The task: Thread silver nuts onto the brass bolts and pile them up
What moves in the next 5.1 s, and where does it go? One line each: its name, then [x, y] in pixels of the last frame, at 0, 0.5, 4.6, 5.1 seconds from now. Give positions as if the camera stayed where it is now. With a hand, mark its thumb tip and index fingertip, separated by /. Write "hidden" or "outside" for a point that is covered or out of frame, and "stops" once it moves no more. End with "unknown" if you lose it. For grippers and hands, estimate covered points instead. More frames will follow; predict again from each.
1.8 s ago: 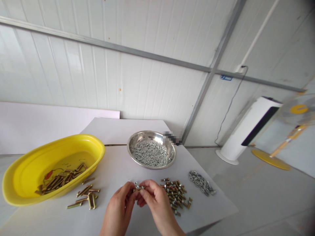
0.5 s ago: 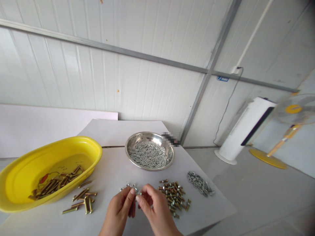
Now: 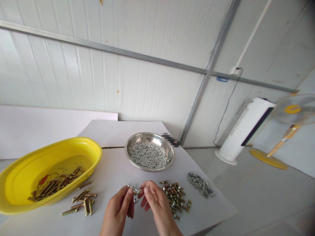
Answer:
brass bolt: [138, 191] [139, 194] [144, 200] [144, 203]
silver nut: [140, 191] [138, 194] [145, 200] [145, 202]
right hand: [144, 187]/[140, 190] [139, 197]/[137, 194] [149, 189]/[145, 199] [144, 203]/[144, 203]

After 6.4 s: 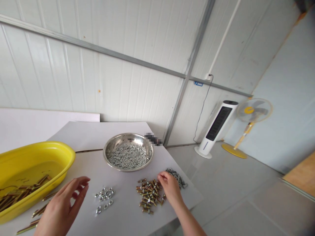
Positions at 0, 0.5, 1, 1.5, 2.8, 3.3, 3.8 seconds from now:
brass bolt: hidden hidden hidden [65, 211] [107, 195] stops
silver nut: hidden hidden hidden [109, 201] [115, 193] [114, 195] [112, 194]
left hand: [90, 189]/[88, 181] [65, 191]/[67, 186] [52, 223]/[60, 221] [65, 213]/[67, 216] [104, 200]/[104, 197] [104, 201]/[106, 201] [105, 199]/[104, 199]
right hand: [159, 176]/[157, 177] [155, 179]/[152, 176] [116, 206]/[110, 201] [111, 203]/[104, 203] [112, 196]/[115, 191] [115, 189]/[115, 191] [112, 192]/[111, 198]

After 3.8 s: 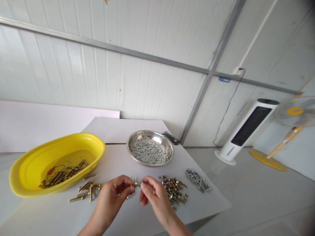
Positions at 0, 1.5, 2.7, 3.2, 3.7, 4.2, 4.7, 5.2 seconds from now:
brass bolt: [136, 186] [137, 183] [139, 185] [139, 186] [140, 191] [138, 185] [142, 192] [138, 185]
silver nut: [141, 185] [141, 182] [142, 185] [143, 186] [143, 192] [141, 184] [145, 192] [140, 184]
left hand: [135, 187]/[134, 187] [136, 183]/[134, 185] [139, 186]/[137, 187] [133, 179]/[135, 205] [139, 190]/[138, 200] [135, 180]/[133, 197] [140, 192]/[138, 203] [136, 181]/[133, 198]
right hand: [141, 183]/[140, 188] [142, 188]/[141, 179] [141, 185]/[141, 185] [144, 180]/[142, 192] [144, 180]/[145, 204] [144, 191]/[141, 181] [146, 179]/[148, 206] [143, 191]/[140, 183]

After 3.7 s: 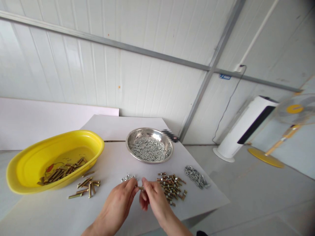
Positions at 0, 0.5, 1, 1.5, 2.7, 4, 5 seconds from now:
silver nut: [142, 188] [140, 181] [144, 189] [139, 181] [141, 184] [140, 186] [140, 183]
left hand: [138, 187]/[137, 196] [134, 177]/[132, 193] [139, 189]/[138, 199] [135, 178]/[132, 194] [137, 179]/[135, 196] [139, 184]/[138, 196] [138, 182]/[136, 194]
right hand: [143, 177]/[144, 200] [143, 188]/[140, 178] [145, 176]/[147, 202] [142, 187]/[139, 179] [142, 186]/[140, 183] [140, 183]/[140, 195] [141, 184]/[140, 185]

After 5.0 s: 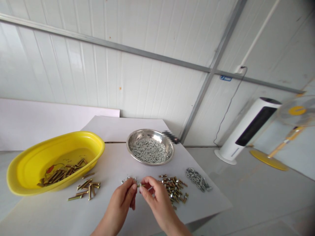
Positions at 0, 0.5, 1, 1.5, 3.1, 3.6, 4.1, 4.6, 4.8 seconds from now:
brass bolt: [139, 186] [138, 185] [141, 191] [146, 195] hidden hidden hidden hidden hidden
silver nut: [140, 186] [139, 185] [142, 191] [148, 196] hidden hidden hidden hidden hidden
brass bolt: hidden hidden hidden hidden hidden [90, 189] [93, 186] [128, 187] [133, 188]
silver nut: hidden hidden hidden hidden hidden hidden [137, 181] [135, 186] [139, 188]
left hand: [139, 184]/[137, 196] [137, 185]/[137, 199] [141, 188]/[141, 200] [145, 198]/[145, 193] unknown
right hand: [141, 187]/[140, 188] [142, 187]/[141, 185] [143, 185]/[142, 195] [151, 188]/[148, 206] [165, 187]/[163, 188] [139, 186]/[136, 180] [137, 184]/[135, 182] [134, 192]/[135, 183] [137, 193]/[139, 185]

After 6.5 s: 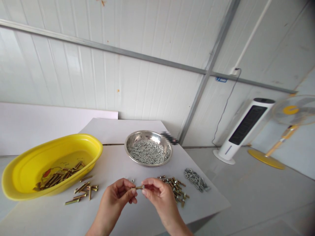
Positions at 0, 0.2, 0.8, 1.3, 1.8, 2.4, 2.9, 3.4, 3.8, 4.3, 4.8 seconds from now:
brass bolt: [139, 187] [139, 190] [139, 188] [139, 190] [139, 190] [139, 190] [141, 194] [139, 190] [142, 196] [139, 190] [141, 196]
silver nut: [144, 187] [144, 190] [143, 188] [144, 190] [143, 190] [143, 190] [146, 195] [143, 190] [147, 196] [142, 190] [146, 195]
left hand: [139, 190]/[135, 191] [140, 192]/[136, 192] [138, 190]/[135, 192] [140, 192]/[136, 192] [141, 192]/[136, 192] [138, 188]/[135, 192] [143, 195]/[138, 195] [138, 190]/[135, 192] [143, 199]/[141, 201] [139, 191]/[135, 191] [141, 199]/[141, 200]
right hand: [142, 189]/[142, 186] [143, 185]/[143, 197] [142, 191]/[142, 186] [150, 181]/[144, 194] [143, 187]/[143, 196] [145, 193]/[142, 187] [148, 182]/[147, 209] [144, 194]/[142, 188] [147, 183]/[148, 210] [145, 196]/[141, 188] [146, 184]/[148, 207]

